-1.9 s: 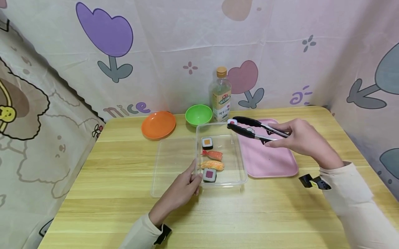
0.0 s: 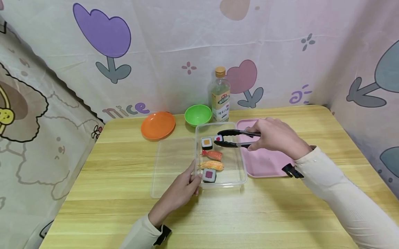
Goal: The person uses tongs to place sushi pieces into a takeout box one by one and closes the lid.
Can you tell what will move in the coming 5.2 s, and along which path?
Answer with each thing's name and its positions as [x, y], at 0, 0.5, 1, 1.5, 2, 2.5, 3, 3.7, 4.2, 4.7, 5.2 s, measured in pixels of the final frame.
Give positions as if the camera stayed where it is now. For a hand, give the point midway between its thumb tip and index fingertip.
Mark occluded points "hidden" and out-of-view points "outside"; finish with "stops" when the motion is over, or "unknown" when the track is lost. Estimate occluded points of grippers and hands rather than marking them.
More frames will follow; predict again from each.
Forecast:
black and steel tongs: [244, 138] [247, 136] [265, 130] [271, 134] [270, 137] [271, 137] [274, 135] [260, 148] [253, 152] [251, 151] [249, 150]
small red-centered sushi roll: [218, 140] [223, 146] stops
round sushi roll: [249, 131] [249, 131] [249, 131] [249, 131] [249, 131] [250, 130] [248, 126] [232, 143] [228, 151] [227, 154] [227, 156]
right hand: [245, 144] [250, 140] [270, 133] [277, 139] [275, 142] [276, 142] [277, 139] [267, 153] [259, 157] [255, 157] [253, 157]

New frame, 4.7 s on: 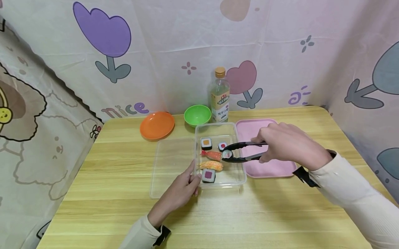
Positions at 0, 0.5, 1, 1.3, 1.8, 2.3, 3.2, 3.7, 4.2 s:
black and steel tongs: [251, 151] [248, 150] [255, 146] [263, 137] [289, 124] [303, 131] [305, 140] stops
round sushi roll: [227, 154] [227, 156] [231, 164] stops
right hand: [255, 157] [253, 158] [257, 150] [268, 141] [290, 127] [305, 131] [307, 138] [309, 139] [320, 129]

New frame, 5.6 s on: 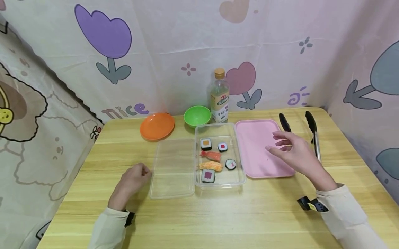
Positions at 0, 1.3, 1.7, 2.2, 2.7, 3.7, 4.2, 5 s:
clear plastic lid: [173, 168] [163, 161] [161, 148] [191, 141] [210, 132] [219, 121] [222, 134] [219, 151]
left hand: [146, 175] [132, 166] [129, 157] [159, 147] [178, 139] [187, 130] [187, 132] [195, 145]
right hand: [268, 142] [254, 146] [246, 143] [237, 139] [233, 129] [242, 125] [247, 127] [237, 150]

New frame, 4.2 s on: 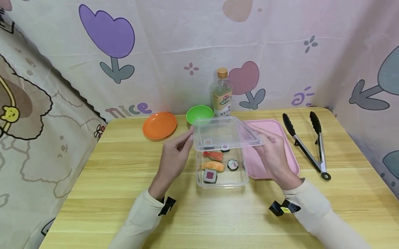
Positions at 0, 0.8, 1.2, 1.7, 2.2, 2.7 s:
clear plastic lid: [224, 134] [221, 151] stops
left hand: [189, 132] [197, 145] [198, 152] [197, 156] [195, 142] [206, 133]
right hand: [249, 128] [240, 151] [239, 157] [236, 159] [239, 137] [220, 131]

